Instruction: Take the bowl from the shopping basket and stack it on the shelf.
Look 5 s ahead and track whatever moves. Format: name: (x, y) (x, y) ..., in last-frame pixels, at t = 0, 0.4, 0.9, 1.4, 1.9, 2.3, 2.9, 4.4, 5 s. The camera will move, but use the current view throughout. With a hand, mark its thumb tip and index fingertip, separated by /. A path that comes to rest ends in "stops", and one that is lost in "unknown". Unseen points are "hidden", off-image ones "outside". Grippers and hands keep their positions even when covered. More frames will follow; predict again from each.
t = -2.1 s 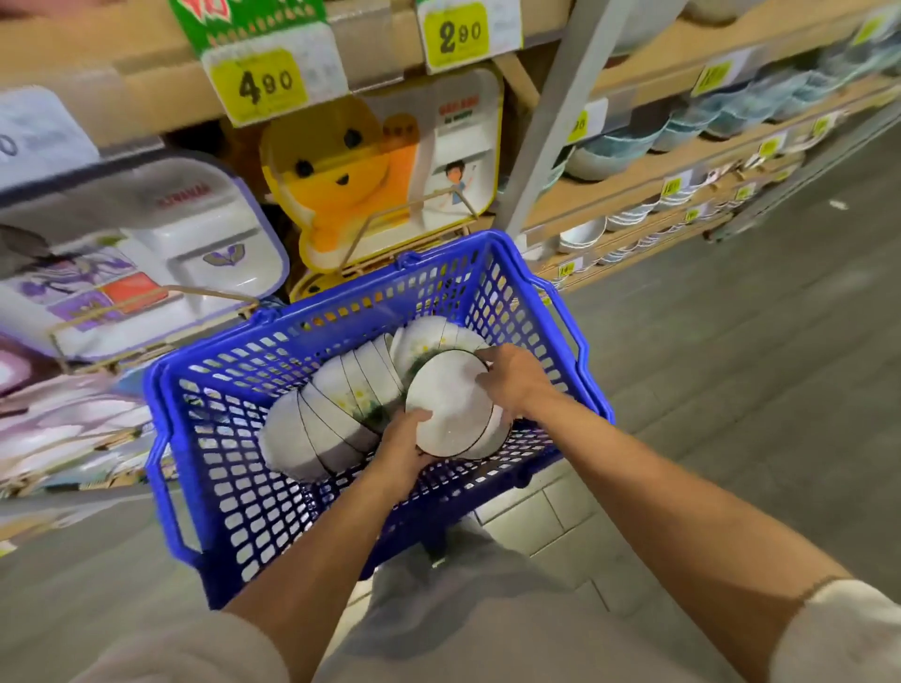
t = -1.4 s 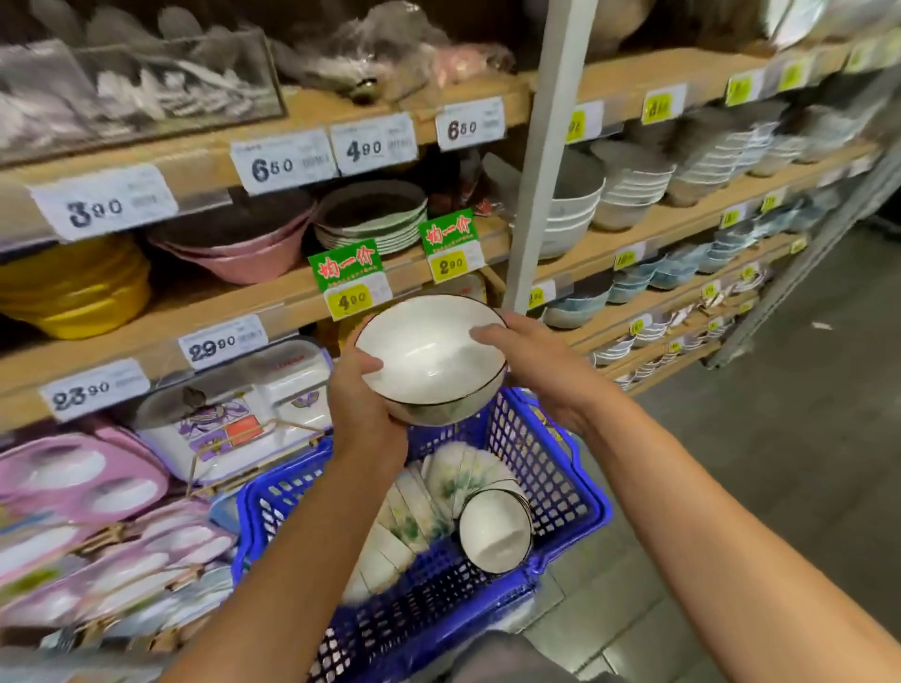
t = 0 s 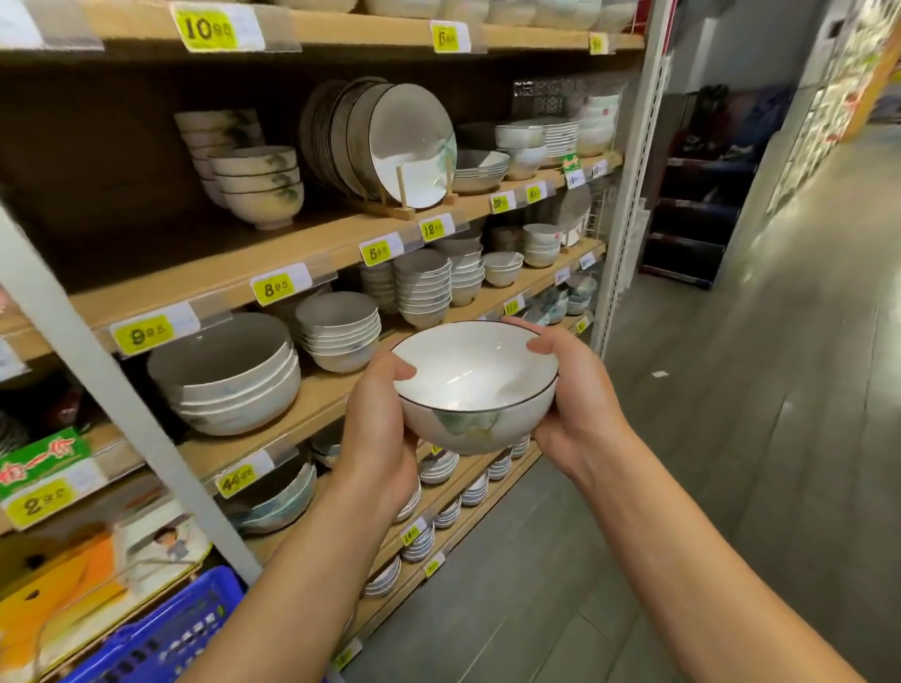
white floral bowl with dark rim: (474, 384) (436, 283) (367, 216) (320, 175) (317, 178) (312, 163) (295, 125) (254, 138) (253, 137)
left hand: (416, 373)/(435, 346) (388, 283)/(402, 256) (333, 219)/(343, 206) (320, 174)/(282, 172) (277, 175)/(283, 173) (305, 153)/(276, 159) (256, 107)/(257, 126) (264, 141)/(234, 134) (257, 147)/(234, 135)
right hand: (529, 350)/(498, 324) (478, 268)/(456, 248) (400, 206)/(379, 191) (335, 168)/(323, 156) (317, 150)/(304, 155) (323, 151)/(302, 152) (318, 130)/(301, 124) (264, 135)/(259, 134) (266, 127)/(263, 130)

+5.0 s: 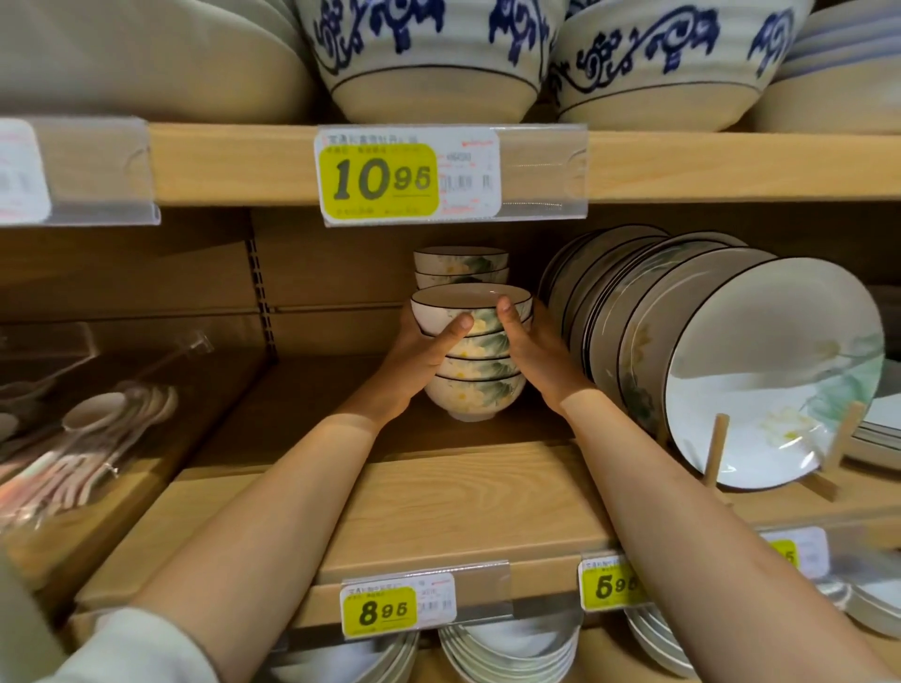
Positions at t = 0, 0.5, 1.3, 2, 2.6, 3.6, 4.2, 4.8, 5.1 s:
left hand: (474, 322)/(455, 296) (472, 319)/(442, 297) (473, 307)/(448, 294) (474, 312)/(448, 293) (365, 441)/(397, 422) unknown
right hand: (497, 296)/(500, 289) (509, 294)/(503, 290) (526, 301)/(507, 305) (529, 295)/(513, 297) (638, 423)/(577, 419) unknown

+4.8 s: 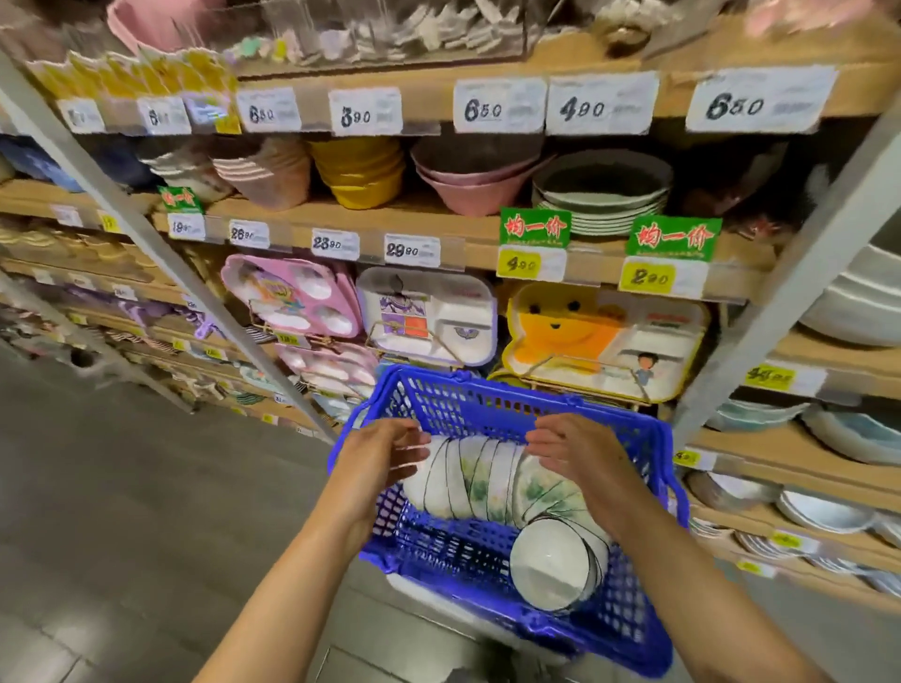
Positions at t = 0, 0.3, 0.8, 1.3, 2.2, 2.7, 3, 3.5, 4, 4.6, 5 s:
white floral bowl with dark rim: (550, 565) (550, 565) (548, 560) (547, 561) (536, 419) (644, 447) outside hidden hidden outside outside
left hand: (403, 427)/(423, 428) (479, 438)/(487, 446) (526, 557)/(526, 560) (531, 555)/(528, 556) (504, 396)/(528, 383) (590, 383)/(664, 373) outside unknown
right hand: (547, 421)/(532, 425) (560, 496)/(561, 514) (592, 574)/(602, 563) (590, 575)/(611, 550) (592, 429)/(603, 431) (776, 447)/(766, 397) outside unknown

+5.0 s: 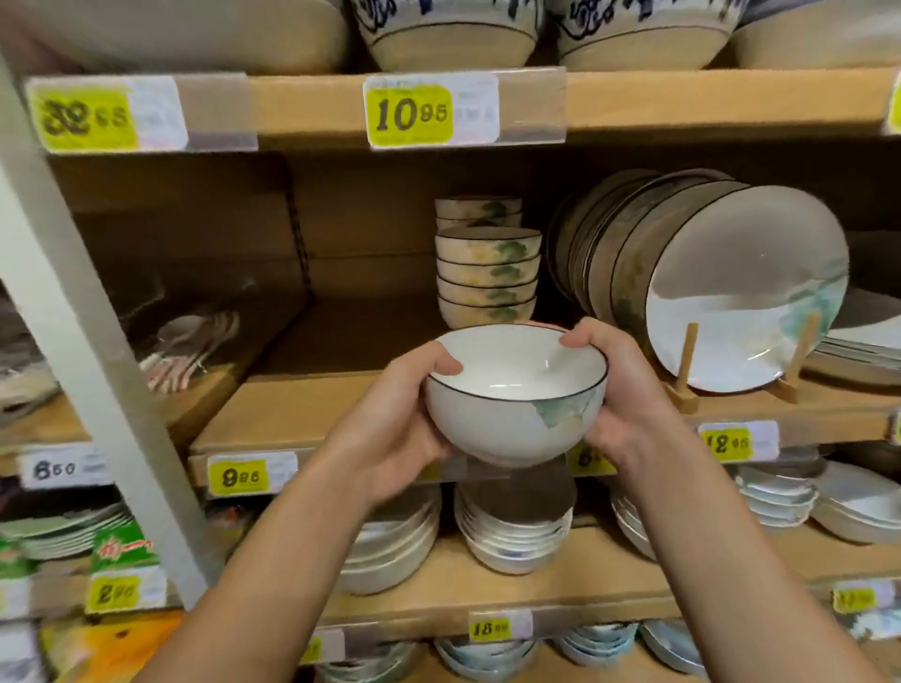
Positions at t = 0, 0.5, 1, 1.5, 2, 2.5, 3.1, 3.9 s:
white floral bowl with dark rim: (515, 393) (530, 333) (532, 328) (533, 289) (490, 194) (485, 222) stops
left hand: (466, 371)/(487, 346) (479, 322)/(493, 309) (486, 301)/(512, 297) (508, 288)/(475, 257) (462, 182)/(455, 163) (463, 221)/(466, 212) (458, 225)/(462, 219) (453, 227)/(455, 217)
right hand: (561, 342)/(513, 328) (569, 310)/(557, 284) (556, 295)/(520, 291) (588, 252)/(549, 259) (553, 148)/(530, 153) (537, 189)/(516, 203) (539, 198)/(514, 210) (536, 200)/(509, 210)

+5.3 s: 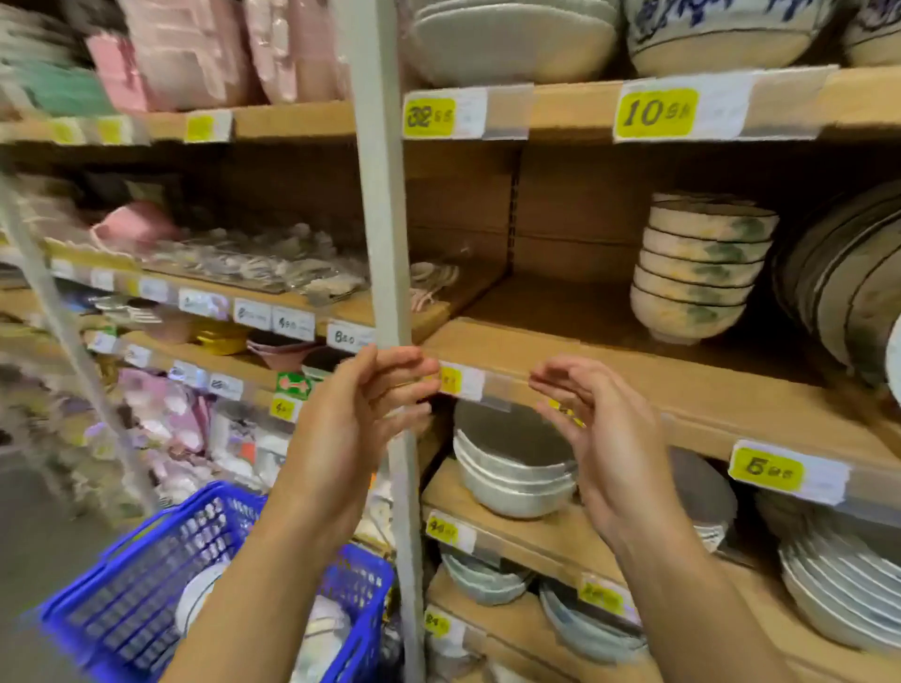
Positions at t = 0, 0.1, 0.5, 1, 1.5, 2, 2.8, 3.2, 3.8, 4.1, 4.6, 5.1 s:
white floral bowl with dark rim: hidden outside outside outside outside outside outside outside (220, 525) (159, 461) (114, 458) (207, 612)
left hand: (369, 349)/(419, 355) (266, 420)/(313, 420) outside outside (169, 530)/(178, 535) (234, 658)/(231, 667) outside (221, 680)/outside (188, 510)/(226, 476) (121, 440)/(180, 421) (95, 411)/(105, 411) (193, 494)/(191, 518)
right hand: (571, 372)/(544, 366) (484, 413)/(452, 411) (199, 599)/(177, 608) (150, 580)/(136, 589) (255, 590)/(250, 595) outside outside outside (253, 547)/(230, 583) (188, 463)/(164, 502) (122, 447)/(172, 428) (219, 667)/(300, 595)

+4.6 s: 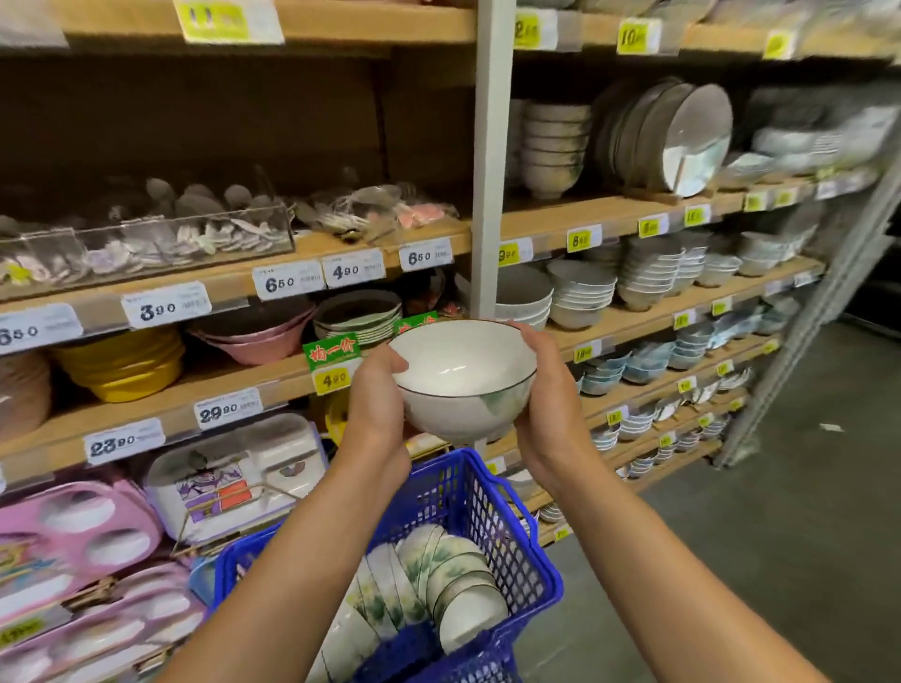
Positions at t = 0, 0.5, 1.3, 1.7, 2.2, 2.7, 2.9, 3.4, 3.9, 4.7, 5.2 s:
white floral bowl with dark rim: (462, 377) (687, 319) (744, 235) (679, 193) (625, 186) (612, 174) (616, 168) (608, 180) (604, 191) (593, 189) (624, 170)
left hand: (402, 362)/(420, 351) (643, 284)/(658, 289) (704, 213)/(719, 212) (650, 172)/(658, 174) (607, 171)/(604, 166) (598, 163)/(590, 159) (615, 153)/(596, 157) (591, 164)/(591, 163) (594, 165)/(577, 171) (558, 170)/(570, 173) (570, 150)/(570, 152)
right hand: (519, 331)/(492, 324) (764, 275)/(718, 276) (794, 211)/(775, 195) (716, 172)/(700, 159) (651, 166)/(629, 160) (637, 146)/(623, 148) (635, 162)/(618, 148) (631, 149)/(607, 157) (625, 171)/(613, 162) (613, 165)/(599, 167) (656, 141)/(643, 132)

